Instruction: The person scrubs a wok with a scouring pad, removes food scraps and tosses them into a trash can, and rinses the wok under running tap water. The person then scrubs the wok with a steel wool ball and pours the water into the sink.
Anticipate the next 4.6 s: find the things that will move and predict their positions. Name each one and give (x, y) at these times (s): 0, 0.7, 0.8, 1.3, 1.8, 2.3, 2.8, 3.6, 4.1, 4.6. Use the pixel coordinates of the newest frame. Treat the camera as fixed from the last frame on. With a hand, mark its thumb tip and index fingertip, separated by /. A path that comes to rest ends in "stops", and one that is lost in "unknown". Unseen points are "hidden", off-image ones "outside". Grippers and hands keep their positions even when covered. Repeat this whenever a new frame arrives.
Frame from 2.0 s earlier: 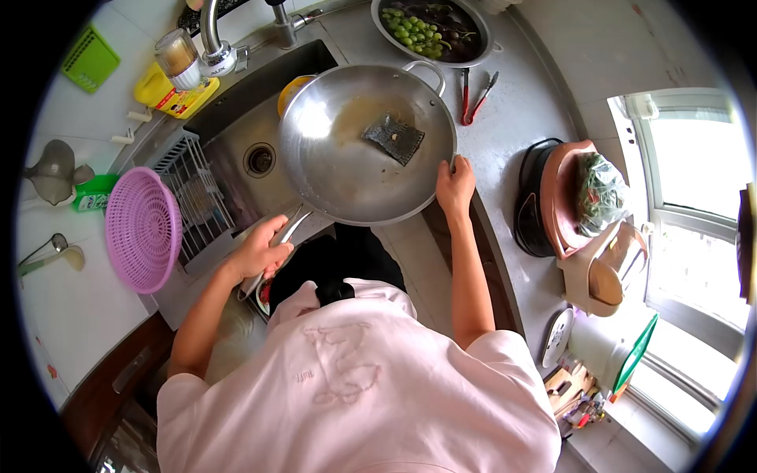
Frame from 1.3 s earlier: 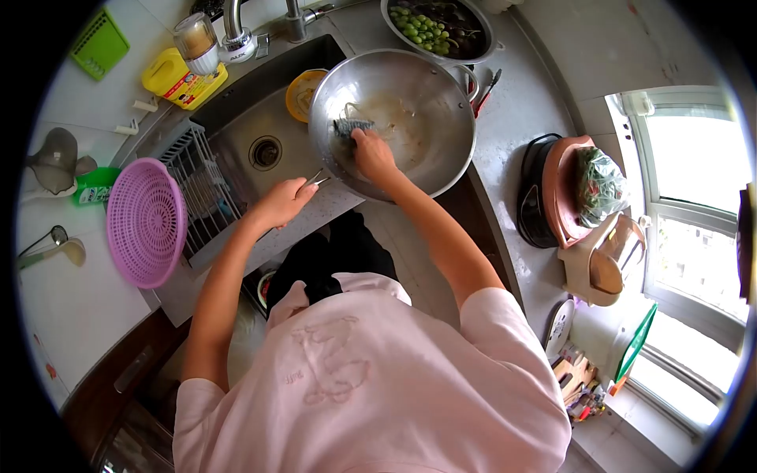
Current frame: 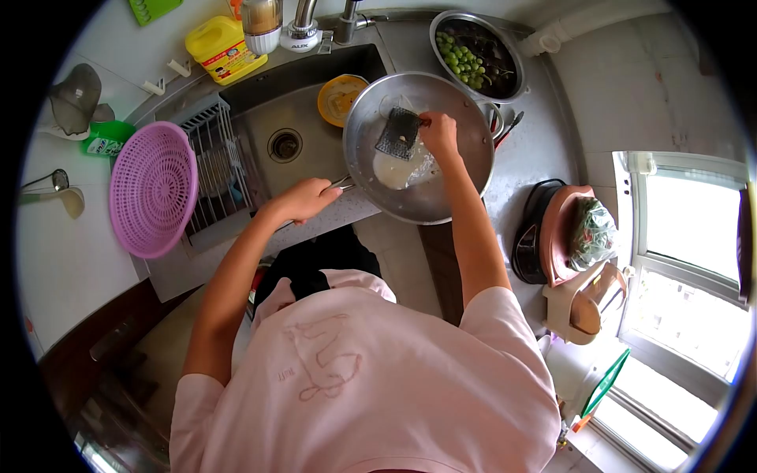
gray scouring pad: (399, 132) (397, 141) (397, 141) (407, 137) (417, 141) (423, 137) (426, 135) (438, 128) (438, 128) (425, 134)
bunch of noodle scraps: hidden (423, 89) (422, 89) (432, 120) (438, 141) (461, 110) (457, 122) (445, 128) (414, 125) (387, 130)
left hand: (340, 190)/(322, 202) (336, 198)/(324, 201) (335, 199)/(324, 200) (340, 197)/(330, 196) (340, 194)/(331, 194) (346, 151)/(333, 146) (418, 136)/(410, 129) (429, 141)/(434, 138) (406, 129)/(416, 126) (392, 121)/(396, 121)
right hand: (424, 124)/(422, 115) (439, 91)/(439, 84) (435, 91)/(437, 84) (419, 144)/(428, 129) (446, 139)/(449, 136) (469, 128)/(473, 124) (461, 139)/(464, 137) (448, 145)/(451, 139) (433, 146)/(423, 123) (426, 137)/(431, 139)

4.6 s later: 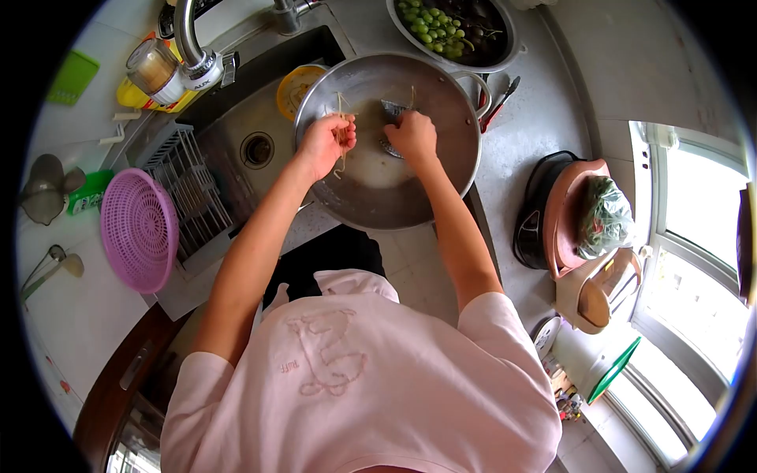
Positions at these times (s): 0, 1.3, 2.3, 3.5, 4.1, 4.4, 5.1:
gray scouring pad: (394, 124) (380, 157) stops
bunch of noodle scraps: (342, 132) (346, 130) (343, 125) (203, 231) (218, 358) (255, 314) (263, 285)
left hand: (346, 122)/(352, 119) (352, 118)/(358, 120) (343, 108)/(347, 112) (197, 224)/(203, 211) (212, 357)/(214, 353) (250, 311)/(250, 310) (256, 290)/(258, 288)
right hand: (395, 128)/(402, 128) (375, 119)/(380, 120) (377, 109)/(385, 108) (236, 201)/(215, 173) (228, 352)/(222, 347) (262, 310)/(260, 307) (276, 289)/(275, 288)

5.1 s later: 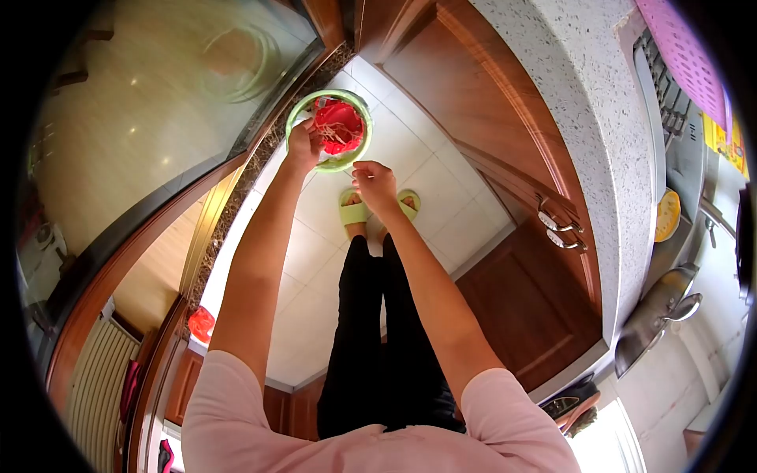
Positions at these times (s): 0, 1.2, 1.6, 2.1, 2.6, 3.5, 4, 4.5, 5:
gray scouring pad: (639, 314) (639, 314) (644, 311) (638, 307) (651, 279) (676, 272) (674, 270) (673, 267) (663, 292)
right hand: (358, 171)/(355, 166) (686, 429)/(690, 420) (638, 329)/(646, 318) (634, 326)/(638, 318) (648, 294)/(652, 289) (673, 289)/(677, 286) (673, 297)/(674, 302) (680, 281)/(672, 275) (663, 314)/(660, 303)

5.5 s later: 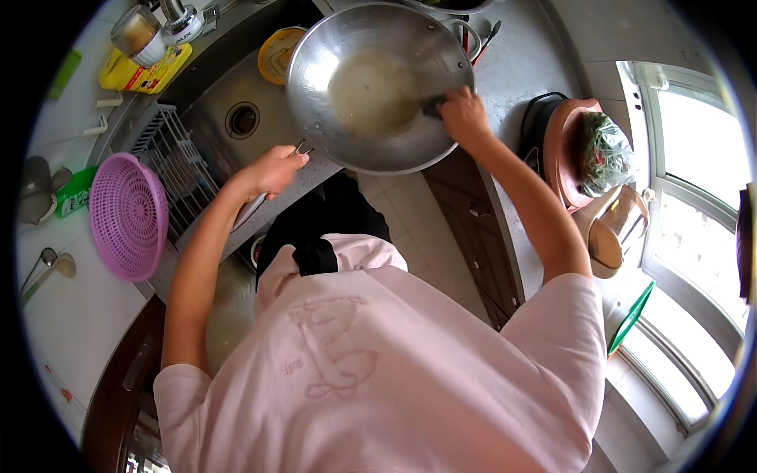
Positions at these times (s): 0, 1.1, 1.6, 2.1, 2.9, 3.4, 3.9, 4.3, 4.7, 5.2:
gray scouring pad: (435, 105) (428, 71) (355, 132) (437, 122) (345, 114) (375, 29) (431, 38) (414, 39) (401, 35) (370, 109)
right hand: (445, 112)/(446, 111) (438, 97)/(429, 78) (358, 157)/(356, 147) (442, 142)/(443, 128) (363, 140)/(350, 127) (389, 56)/(381, 38) (432, 64)/(429, 46) (417, 65)/(418, 45) (397, 61)/(399, 36) (388, 133)/(374, 118)

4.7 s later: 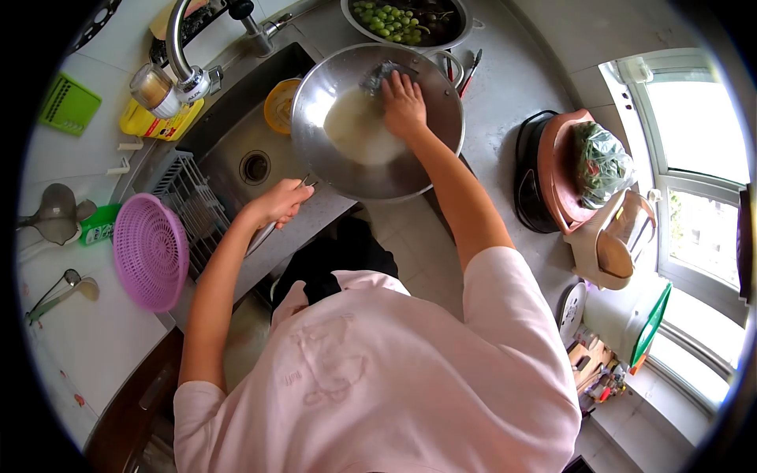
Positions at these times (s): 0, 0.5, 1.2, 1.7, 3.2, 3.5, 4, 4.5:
steel wok: (377, 123) (374, 123) (376, 124) (374, 125) (374, 122) (373, 123) (373, 125) (359, 138)
gray scouring pad: (388, 78) (366, 152) (310, 121) (379, 99) (342, 105) (338, 133) (381, 104) (353, 123)
left hand: (312, 190)/(300, 199) (312, 190)/(298, 200) (314, 192)/(300, 201) (314, 192)/(299, 202) (316, 193)/(305, 203) (316, 194)/(306, 204) (315, 198)/(304, 205) (306, 231)/(298, 229)
right hand: (387, 104)/(387, 79) (385, 173)/(371, 160) (326, 149)/(314, 130) (384, 126)/(378, 103) (338, 138)/(329, 115) (339, 165)/(326, 143) (377, 128)/(371, 106) (351, 154)/(340, 136)

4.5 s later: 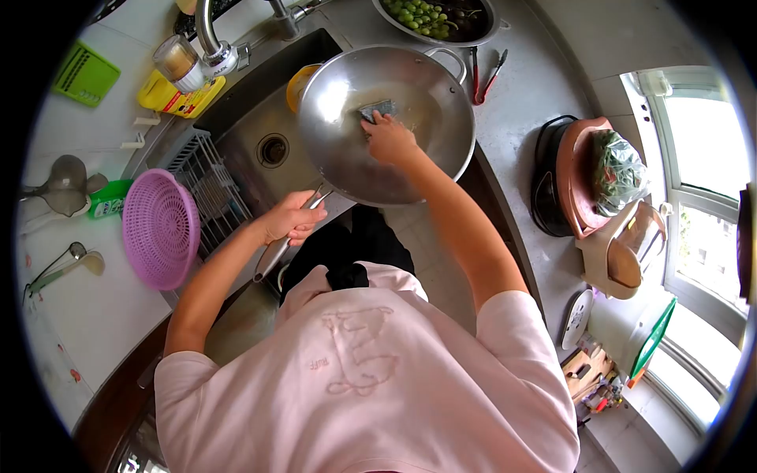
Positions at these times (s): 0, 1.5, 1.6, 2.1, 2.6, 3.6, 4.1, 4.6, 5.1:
steel wok: (386, 125) (214, 192) (213, 193) (209, 199) (206, 204) (229, 186) (245, 176) (277, 155) (263, 155)
gray scouring pad: (377, 111) (234, 185) (235, 186) (233, 183) (229, 186) (301, 144) (311, 123) (317, 71) (272, 76)
left hand: (326, 214)/(318, 212) (223, 270)/(221, 278) (224, 273)/(222, 279) (223, 275)/(220, 282) (224, 279)/(222, 285) (223, 276)/(220, 280) (235, 274)/(230, 282) (268, 241)/(264, 246) (254, 226)/(271, 231)
right hand: (374, 142)/(363, 123) (247, 200)/(234, 191) (254, 204)/(237, 191) (235, 189)/(234, 189) (232, 188)/(232, 189) (299, 130)/(303, 110) (314, 111)/(318, 105) (318, 77)/(331, 68) (276, 67)/(287, 60)

